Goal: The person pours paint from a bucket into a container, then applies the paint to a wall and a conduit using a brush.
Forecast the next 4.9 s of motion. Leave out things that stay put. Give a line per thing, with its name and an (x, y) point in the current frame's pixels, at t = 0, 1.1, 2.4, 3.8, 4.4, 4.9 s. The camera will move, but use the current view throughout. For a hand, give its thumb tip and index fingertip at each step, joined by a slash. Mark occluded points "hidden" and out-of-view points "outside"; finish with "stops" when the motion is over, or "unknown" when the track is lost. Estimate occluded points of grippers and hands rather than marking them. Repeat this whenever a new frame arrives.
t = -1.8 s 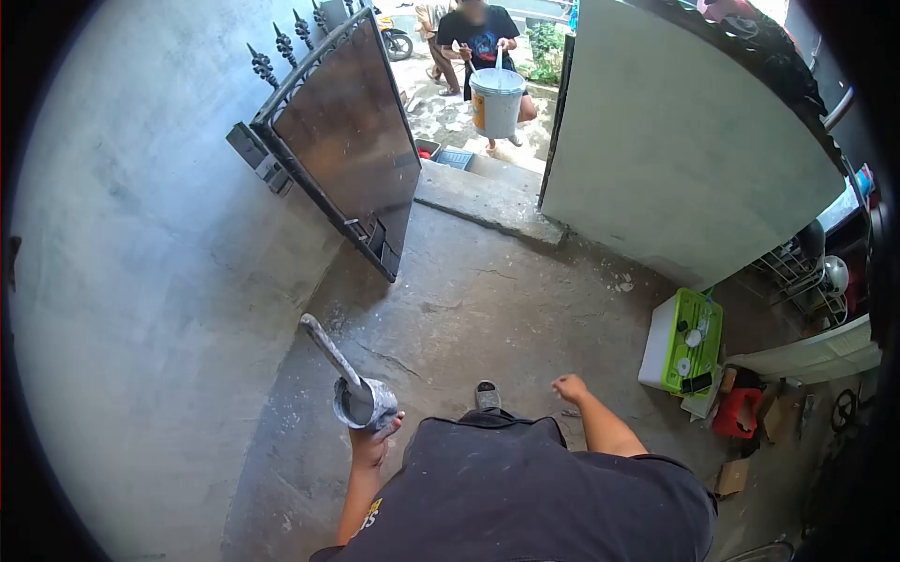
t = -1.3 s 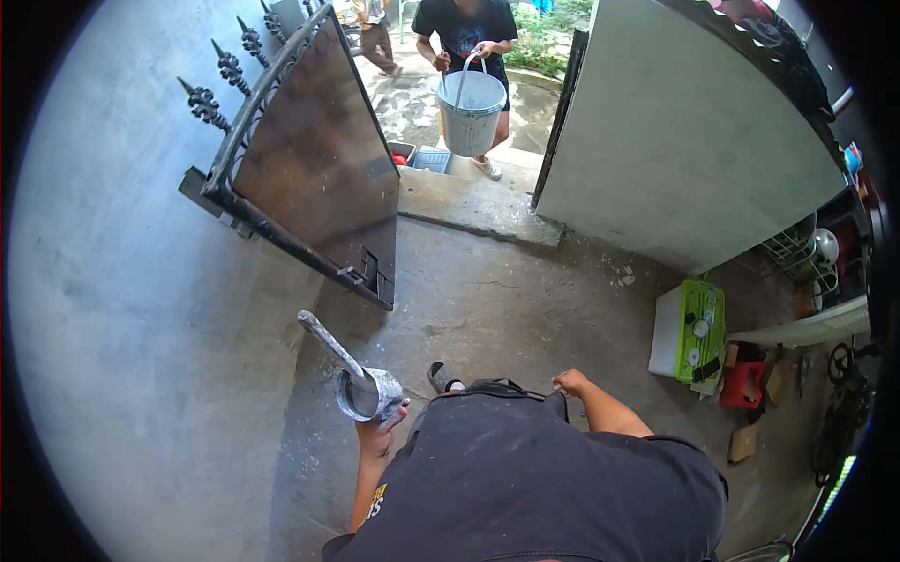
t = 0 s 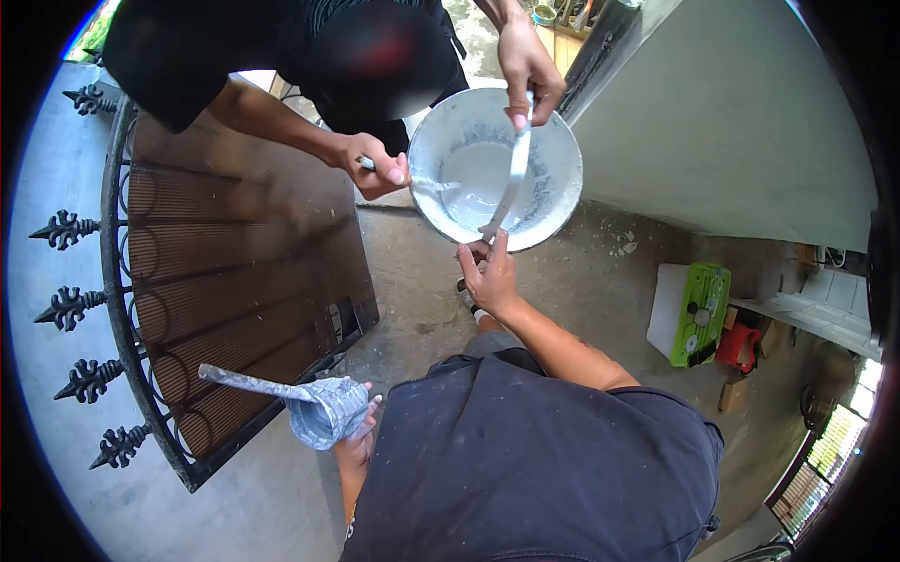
paint-stained cup with brush: (328, 412) (353, 473) outside outside outside outside
left hand: (373, 420)/(336, 383) (373, 489)/(358, 467) outside outside outside outside
right hand: (461, 248)/(481, 230) (495, 482)/(507, 466) outside outside outside outside

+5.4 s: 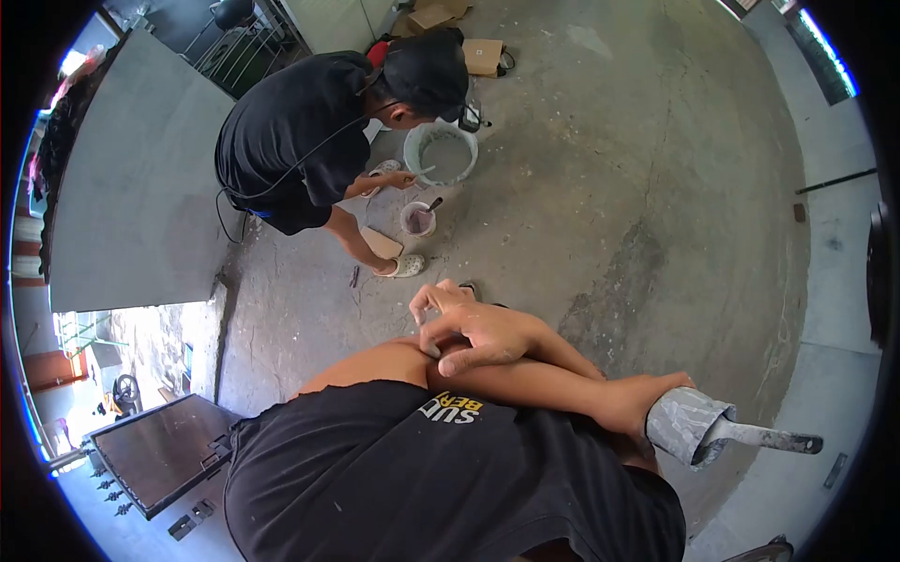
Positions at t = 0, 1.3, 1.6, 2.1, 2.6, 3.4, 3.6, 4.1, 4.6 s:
paint-stained cup with brush: (690, 427) (749, 311) (749, 308) (749, 308) (748, 307) (748, 306) (747, 305) (746, 303) (738, 303)
left hand: (644, 456)/(695, 396) (736, 347)/(739, 281) (737, 346)/(739, 281) (736, 344)/(738, 281) (736, 344)/(738, 280) (736, 342)/(737, 279) (738, 339)/(737, 278) (736, 339)/(736, 275) (731, 333)/(730, 270)
right hand: (441, 383)/(447, 359) (571, 409)/(539, 388) (579, 411)/(549, 395) (580, 410)/(562, 390) (584, 413)/(571, 391) (597, 410)/(583, 385) (587, 406)/(577, 380) (591, 400)/(576, 379) (585, 411)/(567, 400)

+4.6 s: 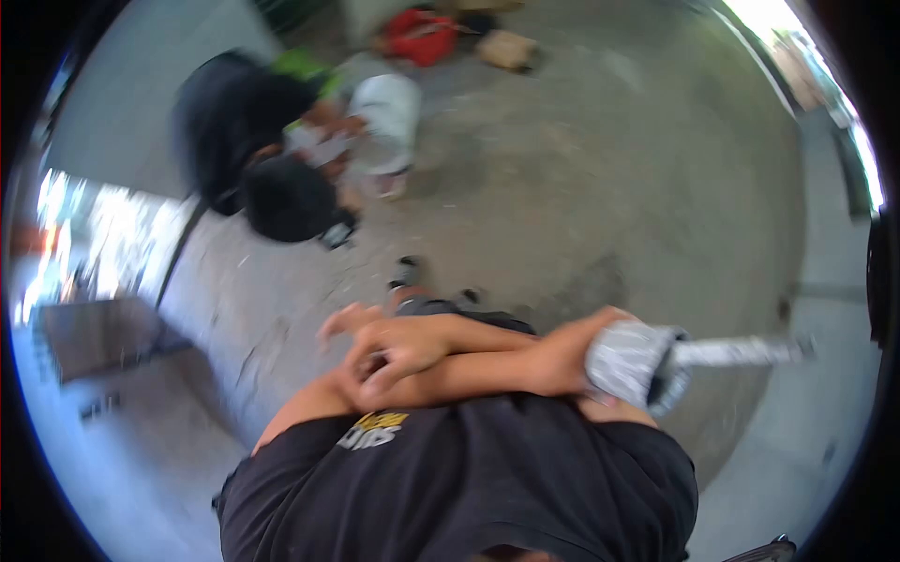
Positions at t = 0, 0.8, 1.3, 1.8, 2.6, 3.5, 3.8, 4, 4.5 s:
paint-stained cup with brush: (636, 365) (634, 385) (635, 385) (639, 379) (638, 377) (634, 381) stops
left hand: (612, 399)/(638, 321) (605, 424)/(638, 347) (608, 426)/(638, 344) (609, 419)/(641, 337) (608, 420)/(641, 338) (603, 420)/(637, 339) stops
right hand: (368, 402)/(372, 387) (368, 407)/(353, 390) (376, 424)/(376, 395) (365, 415)/(350, 387) (365, 403)/(372, 376) (369, 389)/(351, 372) (363, 392)/(341, 375) (369, 392)/(314, 377) (371, 401)/(350, 387)

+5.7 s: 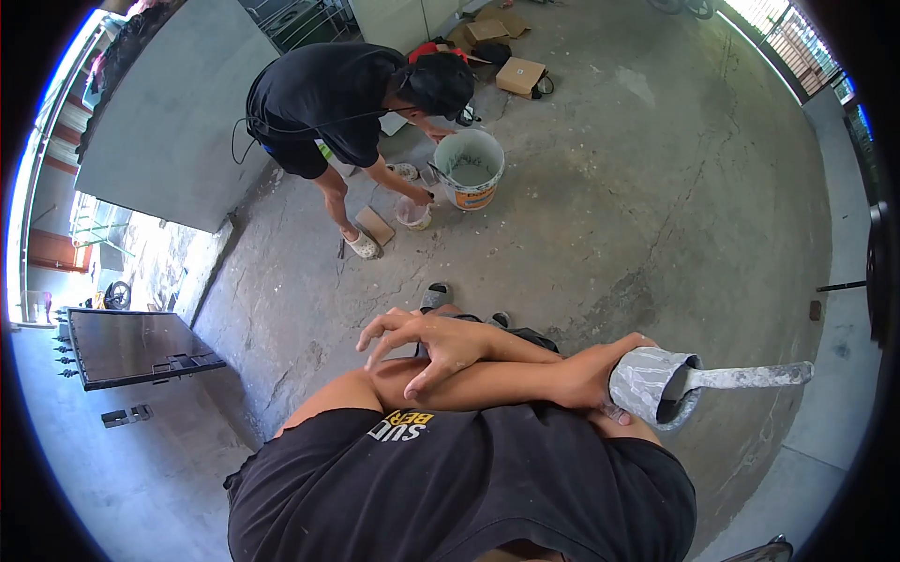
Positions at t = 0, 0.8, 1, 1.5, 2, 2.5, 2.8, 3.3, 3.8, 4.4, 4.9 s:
left hand: (627, 421)/(659, 352) (625, 420)/(658, 348) (623, 418)/(657, 346) (626, 402)/(658, 343) (627, 400)/(658, 342) (627, 394)/(657, 340) (629, 389)/(656, 338) (625, 392)/(654, 338) stops
right hand: (409, 400)/(387, 381) (423, 404)/(382, 367) (435, 392)/(374, 348) (460, 398)/(401, 363) (468, 389)/(432, 366) (444, 385)/(401, 360) (449, 385)/(407, 361) (432, 375)/(402, 358) (414, 359)/(388, 328) (421, 362)/(403, 345) (424, 362)/(412, 349)

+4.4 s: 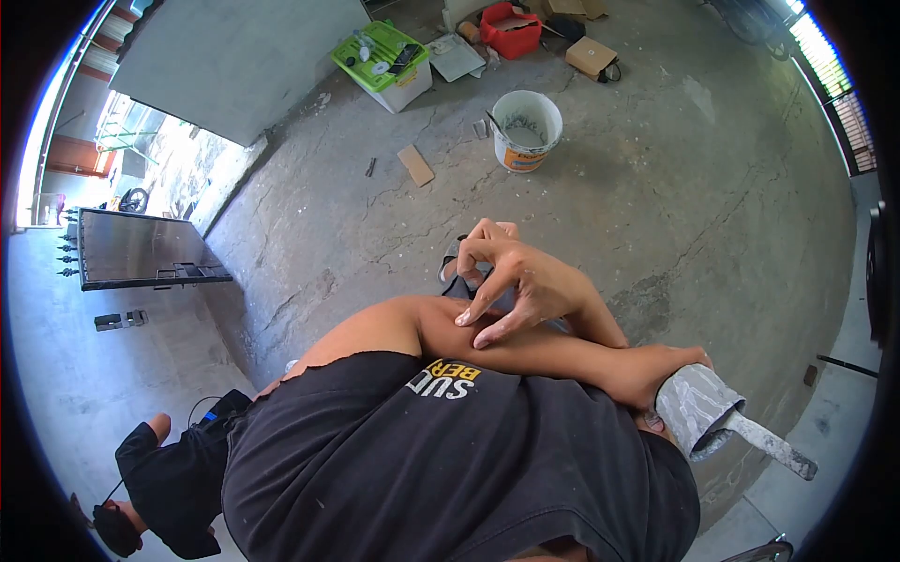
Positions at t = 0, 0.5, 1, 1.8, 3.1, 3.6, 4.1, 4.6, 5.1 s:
paint-stained cup with brush: (699, 410) (699, 410) (700, 409) (699, 408) (699, 409) (701, 408) (717, 399) (721, 390) (709, 392)
right hand: (480, 347)/(465, 324) (485, 348)/(475, 330) (477, 338)/(455, 318) (482, 329)/(452, 273) (466, 276)/(451, 216) (509, 328)/(479, 251) (507, 430)/(495, 415) (549, 400)/(578, 380) (485, 464)/(467, 453)

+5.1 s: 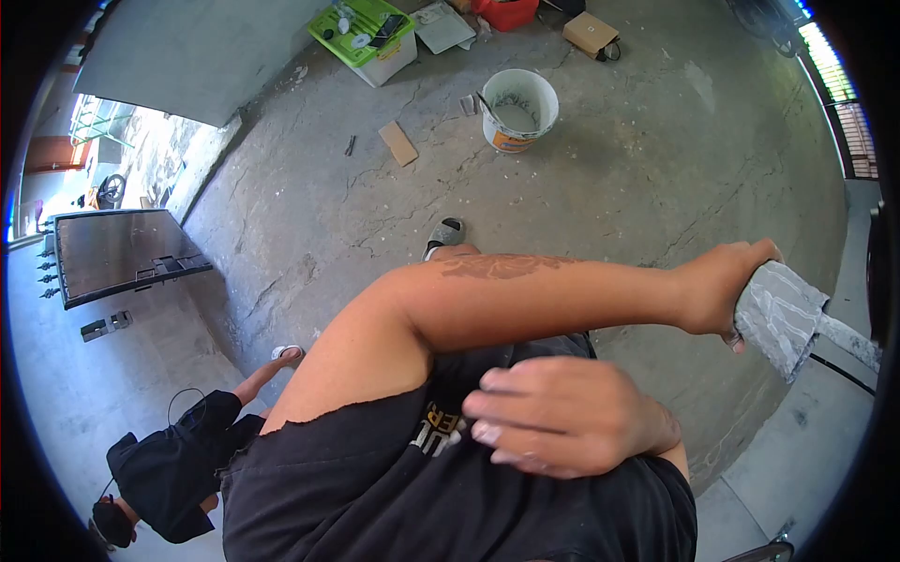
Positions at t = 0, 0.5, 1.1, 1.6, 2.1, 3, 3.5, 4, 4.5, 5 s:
paint-stained cup with brush: (779, 319) (755, 238) (454, 26) outside outside outside (431, 16) (428, 49) (436, 52) (447, 60)
left hand: (734, 352)/(777, 270) (727, 287)/(745, 195) (486, 44)/(453, 21) (445, 3)/outside outside outside (482, 7)/(418, 19) (481, 41)/(415, 52) (488, 49)/(421, 55) (495, 57)/(430, 58)
right hand: (513, 446)/(486, 429) (662, 299)/(627, 236) (604, 81)/(600, 77) (578, 10)/(571, 18) unknown

